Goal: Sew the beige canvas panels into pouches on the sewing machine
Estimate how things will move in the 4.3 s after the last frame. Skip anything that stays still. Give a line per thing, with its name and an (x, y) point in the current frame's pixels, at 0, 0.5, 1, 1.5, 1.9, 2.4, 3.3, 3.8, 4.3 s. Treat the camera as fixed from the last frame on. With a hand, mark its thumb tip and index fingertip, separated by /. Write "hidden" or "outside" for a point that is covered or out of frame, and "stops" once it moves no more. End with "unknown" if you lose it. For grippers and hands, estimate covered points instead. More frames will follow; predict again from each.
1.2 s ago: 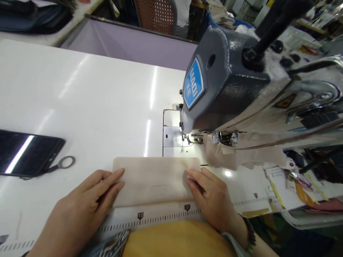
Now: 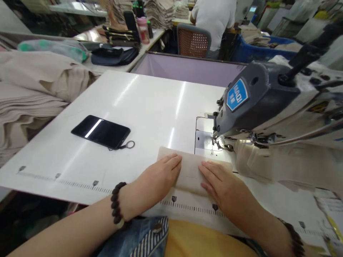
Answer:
beige canvas panel: (192, 172) (192, 169) (181, 169) (195, 151) (207, 140) (206, 139) (208, 139) (207, 135) (205, 128)
left hand: (178, 171)/(185, 165) (189, 184)/(187, 157) (172, 174)/(166, 148) (193, 155)/(191, 141) (208, 153)/(210, 146) (208, 150)/(208, 144) (209, 149)/(209, 147) unknown
right hand: (205, 180)/(197, 168) (196, 183)/(191, 166) (192, 184)/(190, 166) (217, 171)/(208, 164) (223, 163)/(213, 160) (222, 159)/(214, 157) (222, 161)/(215, 160) (222, 163)/(215, 162) (221, 157)/(212, 149)

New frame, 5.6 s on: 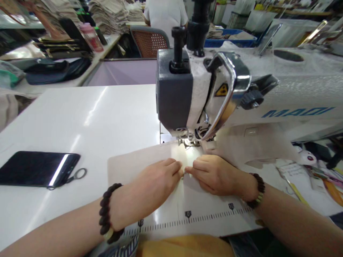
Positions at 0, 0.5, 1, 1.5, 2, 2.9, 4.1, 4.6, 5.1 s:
beige canvas panel: (149, 166) (149, 156) (148, 139) (148, 138) (136, 174) (127, 165) (171, 142) (171, 142) (169, 139)
right hand: (193, 175)/(191, 177) (190, 168)/(188, 170) (189, 158)/(182, 152) (191, 158)/(182, 152) (194, 162)/(185, 160) (196, 162)/(190, 164) (190, 163)/(184, 161) stops

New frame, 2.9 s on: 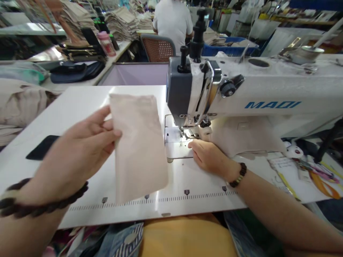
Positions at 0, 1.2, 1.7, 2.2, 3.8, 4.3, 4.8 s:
beige canvas panel: (139, 145) (173, 132) (173, 132) (172, 129) (156, 144) (157, 143) (156, 133)
left hand: (124, 132)/(126, 110) (177, 146)/(179, 142) (177, 146)/(179, 141) (178, 148)/(180, 152) unknown
right hand: (195, 151)/(189, 152) (190, 151)/(184, 150) (189, 152)/(184, 150) (188, 152)/(184, 152) (190, 155)/(188, 157) (191, 159)/(191, 162) (191, 150)/(183, 145)

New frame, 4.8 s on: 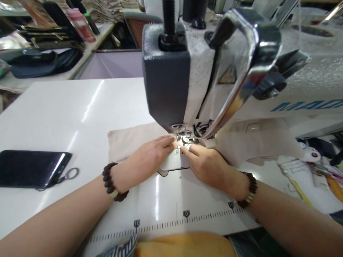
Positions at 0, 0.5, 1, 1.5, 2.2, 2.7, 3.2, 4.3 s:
beige canvas panel: (145, 141) (144, 136) (138, 117) (139, 110) stops
beige canvas panel: (256, 140) (256, 140) (256, 140) (256, 140) (244, 140) (247, 144) (230, 205) (128, 202)
left hand: (169, 149)/(180, 150) (172, 144)/(180, 146) (156, 140)/(162, 133) (160, 143)/(164, 137) (162, 154)/(175, 148) (175, 174)/(186, 165) (233, 236)/(257, 224) unknown
right hand: (190, 158)/(181, 152) (190, 158)/(182, 152) (189, 157)/(180, 148) (223, 161)/(231, 155) (253, 154)/(250, 161) (262, 158)/(259, 163) outside (186, 241)/(182, 231)

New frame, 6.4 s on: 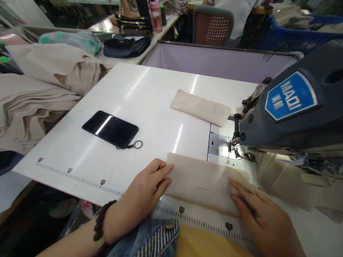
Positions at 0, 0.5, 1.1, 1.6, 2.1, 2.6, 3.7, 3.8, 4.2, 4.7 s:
beige canvas panel: (207, 184) (206, 183) (202, 181) (200, 181) (200, 181) (205, 178) (218, 152) (219, 150) (221, 144) (221, 144)
right hand: (237, 197)/(230, 181) (236, 196)/(229, 182) (237, 193)/(232, 183) (237, 192)/(231, 183) (244, 188)/(240, 182) (211, 195)/(211, 173) (235, 179)/(226, 169) (235, 176)/(228, 169) (237, 173)/(229, 167) (239, 171)/(230, 167)

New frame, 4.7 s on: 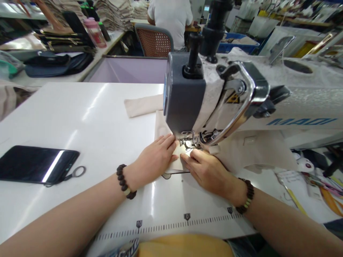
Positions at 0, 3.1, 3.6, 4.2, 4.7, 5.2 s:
beige canvas panel: (171, 143) (149, 150) (149, 140) (146, 141) (133, 177) hidden
right hand: (188, 163)/(183, 161) (186, 167)/(184, 162) (184, 161)/(182, 153) (187, 165)/(186, 163) (191, 170)/(178, 164) (194, 170)/(185, 167)

